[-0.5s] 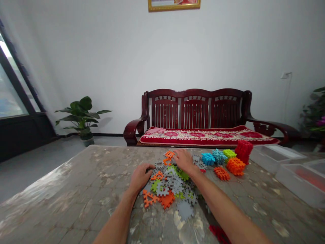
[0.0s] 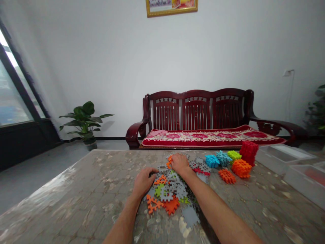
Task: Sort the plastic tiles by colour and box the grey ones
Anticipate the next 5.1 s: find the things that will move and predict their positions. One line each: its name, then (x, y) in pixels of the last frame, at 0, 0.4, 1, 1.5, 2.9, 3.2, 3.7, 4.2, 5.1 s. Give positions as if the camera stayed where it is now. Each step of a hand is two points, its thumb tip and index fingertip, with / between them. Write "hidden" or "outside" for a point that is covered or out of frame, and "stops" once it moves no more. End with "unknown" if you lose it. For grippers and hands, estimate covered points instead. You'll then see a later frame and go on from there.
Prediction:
orange triangular lattice tile: (171, 159) (180, 160) (217, 188) (226, 171) stops
left hand: (153, 176)/(158, 173) (153, 175)/(158, 172) (154, 174)/(157, 170) (154, 175)/(157, 170) (165, 165)/(166, 166) (193, 159)/(191, 153) (203, 174)/(200, 167) (199, 208)/(197, 187) (183, 168)/(182, 160)
right hand: (174, 161)/(173, 161) (184, 156)/(182, 159) (220, 193)/(214, 180) (228, 174)/(228, 169) (223, 179)/(221, 183) (222, 179)/(220, 184) (220, 179)/(218, 184) (218, 181)/(216, 185) (218, 181)/(217, 186)

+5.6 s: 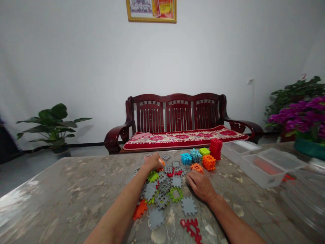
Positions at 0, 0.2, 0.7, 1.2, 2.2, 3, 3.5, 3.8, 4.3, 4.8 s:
orange square tile with round hole: (161, 162) (162, 162) (164, 161) (169, 177) (166, 180) (165, 182) (165, 182) (177, 171) (200, 164) (209, 159)
orange square lattice tile: hidden hidden (163, 158) (170, 176) stops
left hand: (161, 167)/(159, 158) (160, 167)/(161, 157) (163, 162)/(165, 154) (145, 169)/(145, 161) (127, 177)/(129, 173) stops
right hand: (188, 176)/(187, 181) (188, 176)/(188, 181) (188, 176)/(187, 180) (187, 178)/(185, 179) (170, 188)/(166, 175) (170, 187)/(166, 173) (168, 188)/(166, 173) (181, 176)/(181, 164) (203, 167)/(205, 158) (212, 160)/(216, 152)

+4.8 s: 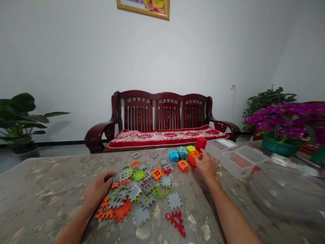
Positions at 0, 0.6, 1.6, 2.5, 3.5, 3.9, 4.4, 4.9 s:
orange square lattice tile: (157, 174) (157, 174) (156, 174) (194, 156) stops
left hand: (111, 177)/(114, 174) (111, 177)/(114, 175) (111, 177)/(115, 175) (112, 177)/(115, 175) (127, 165)/(129, 164) (134, 165)/(136, 163) (133, 165)/(134, 163) (137, 158)/(139, 154)
right hand: (197, 157)/(201, 149) (187, 159)/(186, 154) (156, 179)/(157, 170) (195, 155)/(197, 148) (168, 177)/(166, 181) stops

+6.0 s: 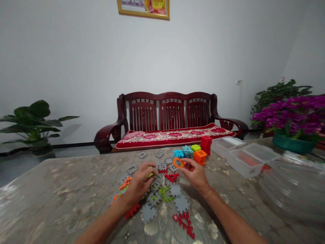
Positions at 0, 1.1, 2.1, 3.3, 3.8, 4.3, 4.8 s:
orange triangular frame tile: (179, 163) (188, 164) stops
red triangular tile: (184, 222) (184, 222) (184, 222) (185, 225) (180, 213) (176, 202) (171, 192)
solid grey square tile: (182, 204) (182, 204) (182, 204) (181, 206) (172, 192) hidden hidden
solid grey square tile: (176, 190) (176, 190) (176, 190) (174, 196) (173, 186) (173, 179) (172, 174)
left hand: (151, 175)/(154, 178) (133, 162)/(134, 159) (170, 161)/(170, 156) (125, 178)/(129, 173) (120, 182)/(126, 178) (120, 182)/(124, 177) (122, 184)/(126, 180)
right hand: (181, 168)/(182, 161) (184, 169)/(181, 170) (186, 168)/(183, 170) (180, 208)/(176, 180) (181, 197)/(175, 195) (175, 172)/(172, 170) (174, 197)/(173, 181)

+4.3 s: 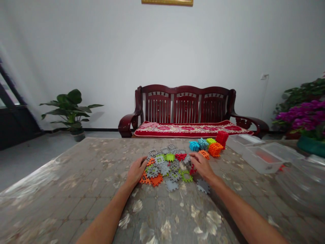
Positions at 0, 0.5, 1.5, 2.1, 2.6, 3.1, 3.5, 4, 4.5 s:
red triangular tile: (195, 179) (192, 171) (186, 169) stops
right hand: (192, 158)/(189, 157) (190, 178)/(189, 166) (190, 170)/(187, 171) (190, 171)/(187, 170) (187, 180)/(186, 167) (192, 174)/(187, 172) (192, 172)/(188, 174) (187, 148)/(183, 149) (186, 165)/(183, 158)

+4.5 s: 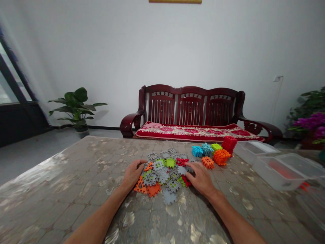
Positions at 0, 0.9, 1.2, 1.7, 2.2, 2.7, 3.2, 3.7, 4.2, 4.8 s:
solid grey square tile: (187, 169) (190, 167) (191, 165) (193, 166) (193, 167) (190, 168) (189, 169) (189, 169) (189, 169) hidden
left hand: (143, 164)/(146, 162) (143, 163)/(146, 162) (142, 163)/(145, 162) (142, 163)/(145, 162) (142, 163)/(145, 162) (142, 162)/(145, 161) (150, 167)/(150, 167) (146, 163)/(146, 165) (148, 167)/(146, 165) (143, 162)/(143, 158)
right hand: (188, 172)/(185, 164) (192, 172)/(188, 165) (194, 167)/(190, 165) (197, 167)/(194, 162) (199, 166)/(195, 162) (194, 169)/(190, 168) (194, 171)/(188, 171) (195, 172)/(188, 171) (195, 172)/(189, 171) (186, 179)/(180, 175)

